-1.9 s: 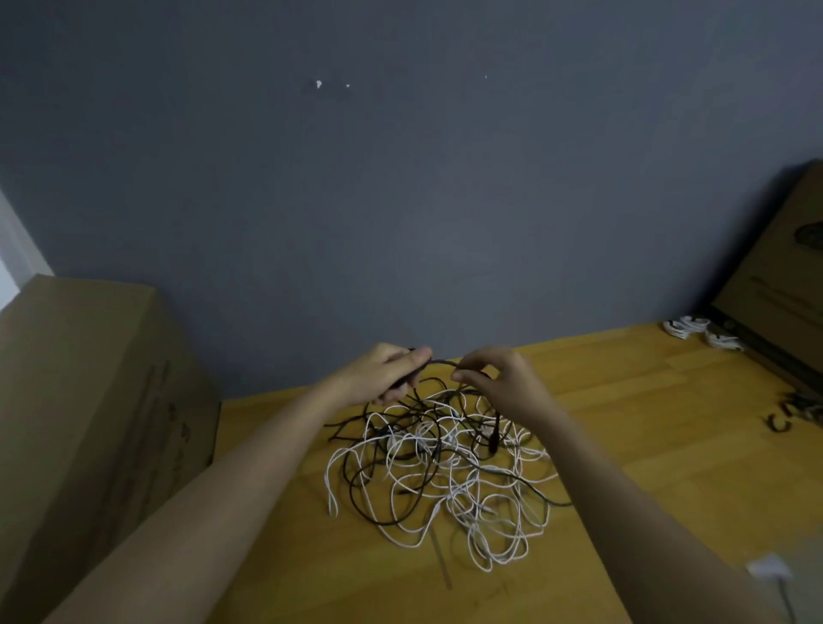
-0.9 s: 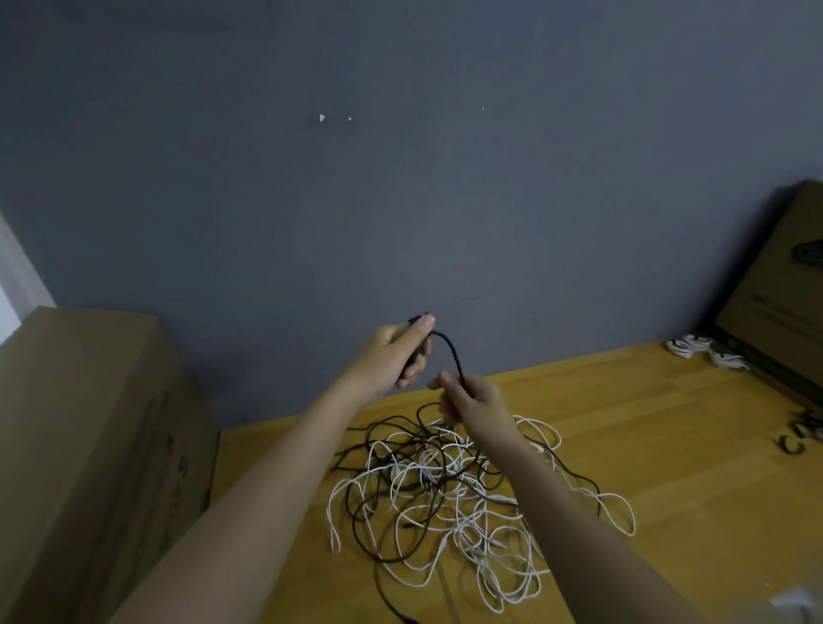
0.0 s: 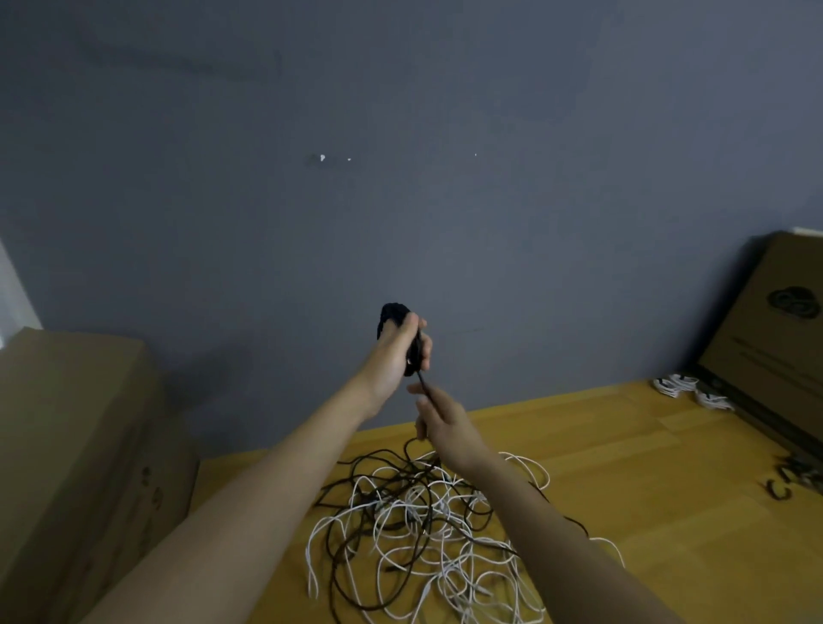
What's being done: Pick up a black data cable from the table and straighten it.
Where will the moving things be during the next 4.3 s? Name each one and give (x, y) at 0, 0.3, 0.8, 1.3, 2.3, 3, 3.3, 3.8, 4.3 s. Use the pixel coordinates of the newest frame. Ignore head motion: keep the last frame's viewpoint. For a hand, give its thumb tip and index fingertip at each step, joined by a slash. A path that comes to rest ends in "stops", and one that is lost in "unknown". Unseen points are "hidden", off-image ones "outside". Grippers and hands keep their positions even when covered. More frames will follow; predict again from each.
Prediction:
black data cable: (400, 332) (397, 330) (444, 400) (450, 411) (466, 394) (441, 356) (459, 368) (492, 434) (575, 497)
left hand: (412, 313)/(426, 332) (434, 338)/(410, 340) (453, 356)/(453, 425) (437, 357)/(458, 405) (454, 395)/(464, 404) (411, 324)/(434, 363) (445, 353)/(466, 374) (498, 371)/(494, 418) (569, 433)/(574, 484)
right hand: (418, 396)/(406, 390) (409, 421)/(405, 415) (476, 376)/(462, 371) (464, 378)/(459, 396) (474, 361)/(479, 382) (474, 349)/(455, 351) (491, 342)/(478, 345) (504, 391)/(493, 386) (593, 451)/(575, 449)

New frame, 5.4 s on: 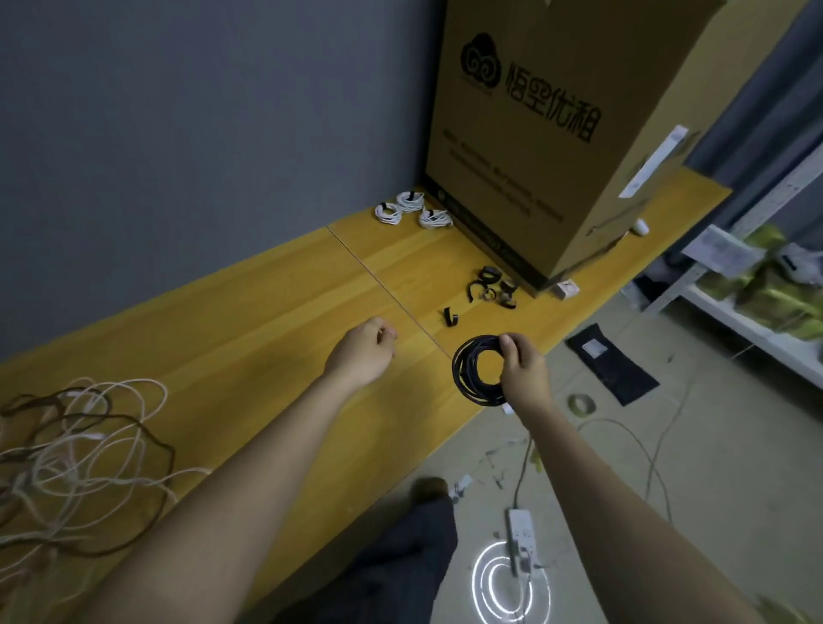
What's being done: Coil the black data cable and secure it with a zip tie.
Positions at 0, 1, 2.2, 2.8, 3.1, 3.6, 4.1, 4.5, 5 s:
black data cable: (482, 371) (528, 273) (442, 258) (425, 233) (422, 222) (430, 177) (419, 176) (429, 214) (417, 245)
black cable tie strap: (449, 316) (449, 325) (385, 261) (402, 222) (400, 209) (409, 172) (398, 172) (411, 220) (409, 254)
left hand: (389, 329)/(398, 338) (443, 310)/(442, 299) (399, 256)/(402, 263) (397, 214)/(400, 207) (398, 206)/(396, 198) (397, 175)/(399, 161) (392, 178)/(393, 164) (405, 223)/(413, 209) (409, 257)/(409, 246)
right hand: (505, 335)/(493, 340) (511, 273)/(507, 282) (418, 251)/(409, 264) (411, 216)/(397, 216) (406, 200)/(393, 203) (419, 178)/(407, 167) (411, 175)/(404, 176) (416, 216)/(414, 214) (415, 253)/(414, 245)

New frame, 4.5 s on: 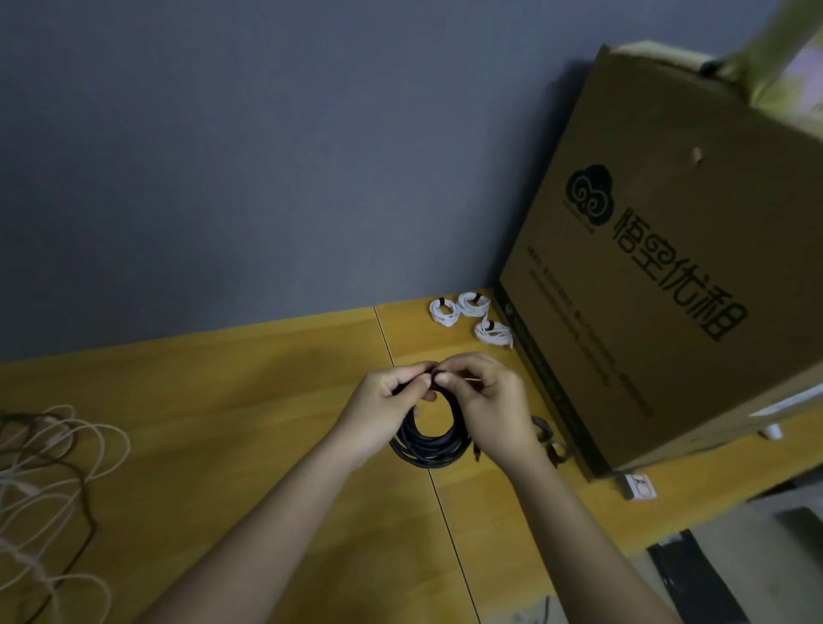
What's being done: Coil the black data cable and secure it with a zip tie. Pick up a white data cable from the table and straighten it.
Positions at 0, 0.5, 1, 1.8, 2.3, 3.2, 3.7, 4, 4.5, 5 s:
black data cable: (431, 422) (425, 430) (440, 380) (452, 353) (455, 346) (448, 346) stops
black cable tie strap: (433, 377) (432, 395) hidden hidden hidden hidden hidden hidden hidden hidden
left hand: (425, 377)/(442, 362) (431, 399)/(437, 383) (444, 352)/(443, 345) (443, 351)/(431, 339) (440, 342)/(437, 330) (20, 518)/(2, 516) outside outside outside outside
right hand: (440, 375)/(435, 377) (438, 398)/(439, 391) (448, 371)/(447, 348) (460, 338)/(460, 332) (476, 340)/(470, 328) (234, 454)/(221, 438) outside outside outside outside

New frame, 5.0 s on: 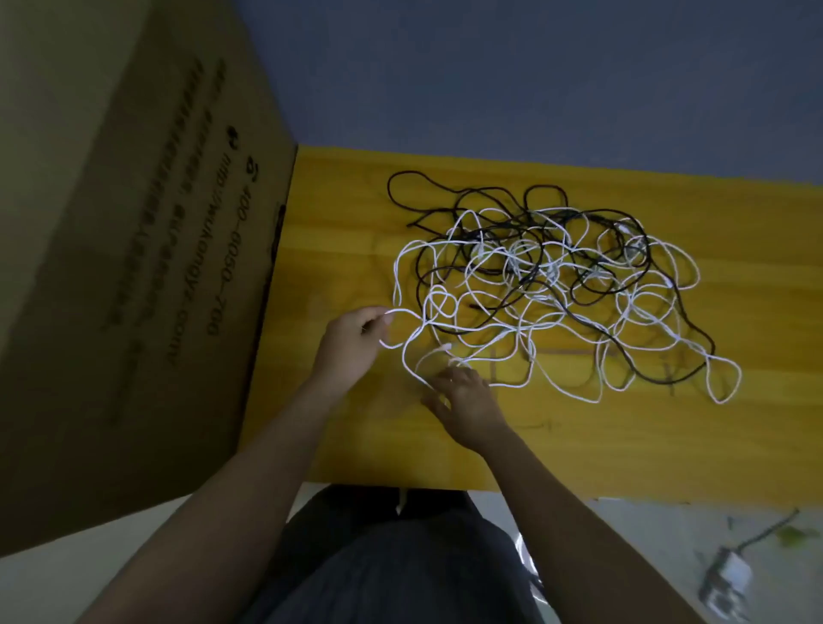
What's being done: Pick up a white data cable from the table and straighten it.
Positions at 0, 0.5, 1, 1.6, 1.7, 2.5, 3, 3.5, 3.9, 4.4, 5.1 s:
white data cable: (418, 337) (429, 322) (480, 332) (520, 203) (538, 150) outside outside outside outside outside outside
left hand: (386, 314)/(389, 317) (355, 294)/(350, 286) (457, 327)/(455, 342) (505, 181)/(512, 211) (519, 117)/(515, 161) outside outside unknown
right hand: (425, 395)/(429, 378) (500, 383)/(492, 402) (512, 312)/(497, 326) (529, 218)/(500, 238) (562, 167)/(531, 198) outside/(662, 16) outside (566, 31)/(548, 74) (565, 89)/(559, 112) (619, 51)/(610, 54) (634, 65)/(606, 92)

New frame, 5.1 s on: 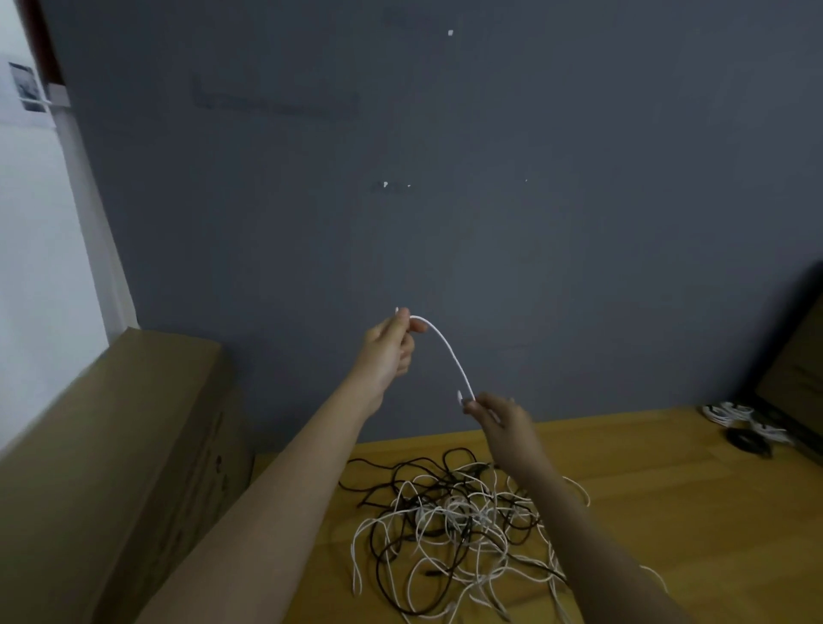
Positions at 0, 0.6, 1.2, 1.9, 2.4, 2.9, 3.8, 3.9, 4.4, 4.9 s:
white data cable: (422, 323) (412, 359) (400, 385) (338, 358) (340, 360) (334, 365) (310, 341) (324, 347) (349, 351) (366, 360)
left hand: (404, 309)/(425, 332) (437, 378)/(433, 381) (429, 404)/(399, 406) (353, 358)/(338, 381) (363, 360)/(342, 381) (347, 360)/(341, 385) (320, 326)/(327, 353) (331, 333)/(332, 369) (360, 342)/(356, 373) (374, 354)/(370, 382)
right hand: (467, 402)/(460, 413) (435, 419)/(439, 419) (433, 426)/(427, 416) (475, 450)/(473, 454) (384, 425)/(385, 414) (436, 421)/(432, 416) (432, 397)/(424, 403) (426, 396)/(418, 403) (423, 430)/(399, 400) (416, 403)/(400, 413)

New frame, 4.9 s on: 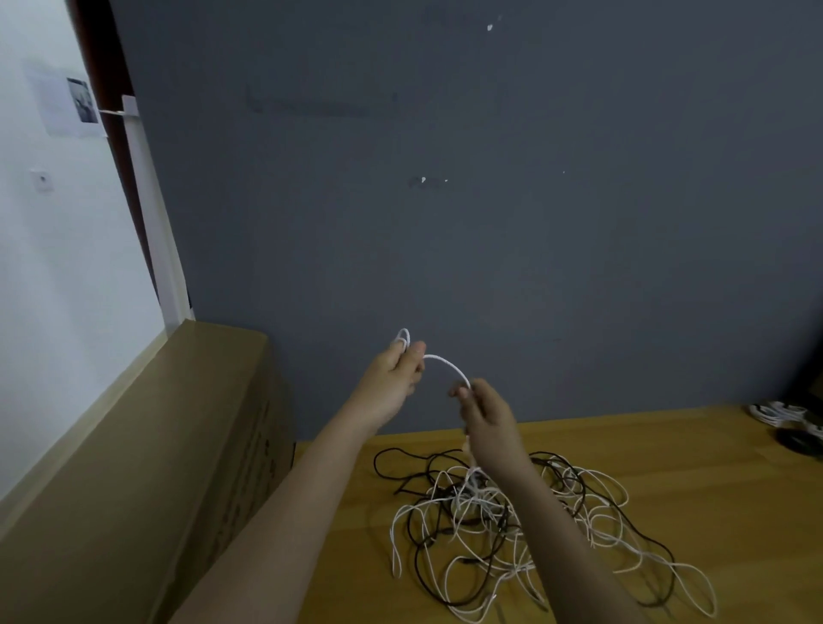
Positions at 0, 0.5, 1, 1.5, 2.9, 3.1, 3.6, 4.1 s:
white data cable: (413, 347) (414, 374) (372, 377) (413, 438) (380, 303) (422, 215) (463, 146) (479, 188)
left hand: (421, 341)/(418, 368) (409, 342)/(411, 371) (401, 381)/(400, 391) (441, 467)/(423, 447) (385, 296)/(387, 331) (415, 211)/(418, 251) (464, 73)/(433, 120) (488, 144)/(460, 166)
right hand: (460, 390)/(445, 399) (422, 399)/(407, 418) (383, 484)/(376, 464) (419, 467)/(424, 443) (487, 347)/(484, 356) (531, 194)/(517, 208) (561, 82)/(541, 111) (515, 172)/(505, 173)

